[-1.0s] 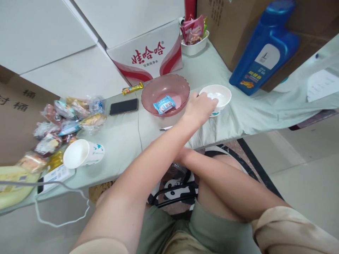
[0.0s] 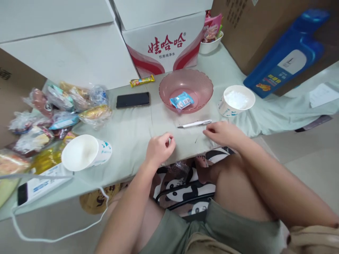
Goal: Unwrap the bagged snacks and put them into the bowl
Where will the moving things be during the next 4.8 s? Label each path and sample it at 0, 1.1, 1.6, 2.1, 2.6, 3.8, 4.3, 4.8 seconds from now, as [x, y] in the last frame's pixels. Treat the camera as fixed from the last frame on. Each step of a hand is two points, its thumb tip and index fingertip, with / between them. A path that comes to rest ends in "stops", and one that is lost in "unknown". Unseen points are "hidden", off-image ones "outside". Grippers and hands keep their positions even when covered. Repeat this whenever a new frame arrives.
golden yellow snack packet: [95, 114] [95, 114] [95, 114] [100, 118] [165, 131] [165, 137] [165, 134] [135, 126]
clear plastic wrap: [96, 118] [96, 118] [96, 118] [104, 121] [165, 134] [164, 140] [164, 137] [135, 126]
white craft knife: [195, 124] [195, 124] [195, 124] [195, 124] [195, 124] [195, 124] [195, 124] [188, 127]
left hand: [172, 140]/[173, 143] [165, 141]/[169, 142] [153, 140]/[155, 141] [159, 143]/[162, 141] [119, 150]/[118, 143] [130, 134]/[118, 128] [157, 143]/[161, 132] [138, 133]/[120, 120]
right hand: [205, 132]/[210, 139] [193, 101]/[187, 97] [104, 129]/[95, 116] [100, 119]/[96, 114] [160, 139]/[162, 127] [163, 145]/[162, 134] [161, 142]/[164, 129] [192, 128]/[187, 121]

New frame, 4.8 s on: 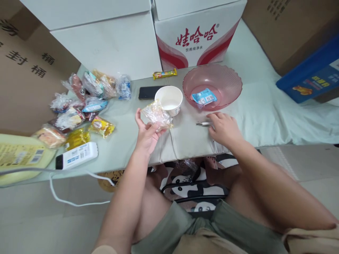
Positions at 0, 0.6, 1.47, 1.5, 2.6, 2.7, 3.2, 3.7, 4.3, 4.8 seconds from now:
golden yellow snack packet: [157, 116] [162, 118] [178, 131] [178, 132] [176, 131] [175, 131] [176, 129] [188, 126] [212, 89] [212, 89]
clear plastic wrap: [157, 116] [162, 118] [177, 129] [176, 129] [169, 130] [171, 131] [167, 137] [150, 139] [160, 141] [172, 138]
white craft knife: [208, 123] [187, 124] [199, 119] [199, 119] [207, 122] stops
left hand: [160, 123]/[144, 108] [166, 127]/[148, 115] [175, 132]/[167, 134] [173, 130]/[167, 135] [144, 122]/[140, 127] [156, 125]/[151, 137] [168, 127]/[168, 130] [119, 130]/[130, 141] [127, 128]/[133, 140] [157, 132]/[157, 129]
right hand: [212, 126]/[206, 118] [189, 126]/[187, 135] [202, 121]/[203, 117] [202, 121]/[204, 116] [186, 143]/[183, 144] [187, 137]/[182, 133] [179, 140]/[180, 128] [187, 131]/[180, 130] [238, 92]/[232, 89] [197, 129]/[195, 123]

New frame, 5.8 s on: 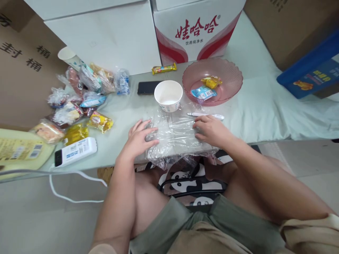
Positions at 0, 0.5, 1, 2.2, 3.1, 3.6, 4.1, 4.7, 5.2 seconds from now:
clear plastic wrap: [174, 138] [171, 138] [174, 140] [175, 143] [171, 144] [172, 136] [175, 128] stops
left hand: [157, 140]/[158, 132] [143, 121]/[137, 126] [151, 123]/[145, 124] [131, 111]/[154, 115] [160, 130]/[157, 128] [164, 128]/[159, 123] [157, 119]/[162, 117] [164, 130]/[165, 118] [167, 132]/[163, 127]
right hand: [197, 133]/[194, 130] [195, 130]/[194, 120] [203, 120]/[204, 114] [181, 144]/[187, 139] [183, 130]/[178, 126] [196, 132]/[184, 131] [182, 126]/[186, 122] [185, 127]/[187, 124] [187, 129]/[191, 119]

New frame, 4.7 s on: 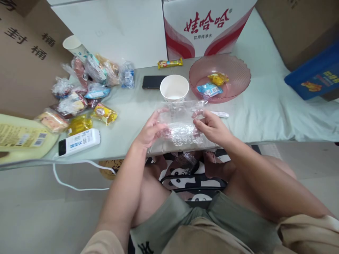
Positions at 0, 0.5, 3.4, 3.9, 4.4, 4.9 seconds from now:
white craft knife: [217, 114] [217, 114] [217, 114] [217, 114] [217, 114] [205, 114]
yellow printed snack packets: [104, 114] [104, 114] [90, 119] [181, 118] [181, 122] [173, 122]
clear plastic wrap: [104, 114] [104, 114] [90, 119] [183, 118] [182, 122] [174, 122]
left hand: [169, 124]/[169, 112] [172, 127]/[167, 121] [176, 123]/[178, 113] [173, 119]/[174, 130] [185, 126]/[180, 114] [176, 125]/[169, 116]
right hand: [190, 122]/[192, 119] [192, 123]/[196, 115] [117, 127]/[106, 121] [191, 124]/[190, 130] [206, 130]/[205, 125] [209, 119]/[203, 115]

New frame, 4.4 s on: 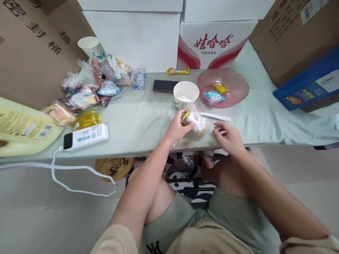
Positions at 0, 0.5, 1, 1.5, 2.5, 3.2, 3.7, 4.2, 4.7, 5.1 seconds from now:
white craft knife: [215, 116] [209, 116] [197, 123] [211, 120] [222, 117] stops
yellow printed snack packets: [193, 119] [185, 119] [185, 122] [186, 122] [191, 125] [198, 125] [193, 124] [189, 125] [191, 121] [190, 126]
clear plastic wrap: [195, 119] [187, 119] [185, 121] [186, 122] [195, 122] [202, 121] [186, 110] [180, 112] [189, 117] [192, 123]
left hand: [195, 124]/[190, 114] [185, 124]/[179, 116] [184, 125]/[178, 118] [182, 128]/[182, 117] [182, 123]/[180, 116] [195, 132]/[193, 116] [173, 108]/[168, 112] [164, 113]/[157, 110] [158, 115]/[153, 105] [174, 126]/[175, 128]
right hand: [213, 129]/[211, 125] [215, 120]/[209, 117] [207, 127]/[199, 125] [213, 128]/[209, 119] [196, 129]/[190, 124] [208, 117]/[205, 114] [193, 130]/[192, 117] [195, 128]/[192, 128] [216, 124]/[215, 126] [208, 130]/[204, 131]

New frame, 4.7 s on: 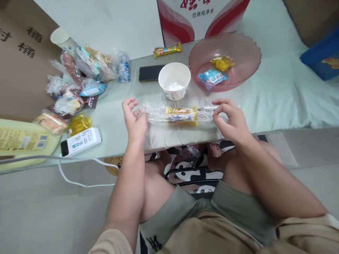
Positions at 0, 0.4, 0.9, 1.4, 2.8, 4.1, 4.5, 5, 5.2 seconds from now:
yellow printed snack packets: [182, 115] [182, 122] [183, 127] [182, 126] [183, 126] [194, 121] [239, 63] [231, 74] [231, 74]
clear plastic wrap: [172, 114] [177, 122] [177, 135] [179, 138] [168, 133] [172, 132] [182, 129] [174, 129] [170, 128]
left hand: [145, 112]/[137, 101] [163, 124]/[165, 125] [166, 145]/[166, 148] [166, 131]/[166, 130] [150, 112]/[145, 115] [153, 106]/[150, 109] [153, 105]/[150, 109] [160, 112]/[155, 115] [160, 114]/[155, 116]
right hand: [212, 116]/[212, 118] [203, 124]/[198, 125] [193, 149]/[190, 150] [202, 133]/[197, 132] [201, 131]/[197, 119] [197, 128]/[194, 117] [232, 83]/[240, 63] [215, 99]/[210, 100] [193, 130]/[183, 129]

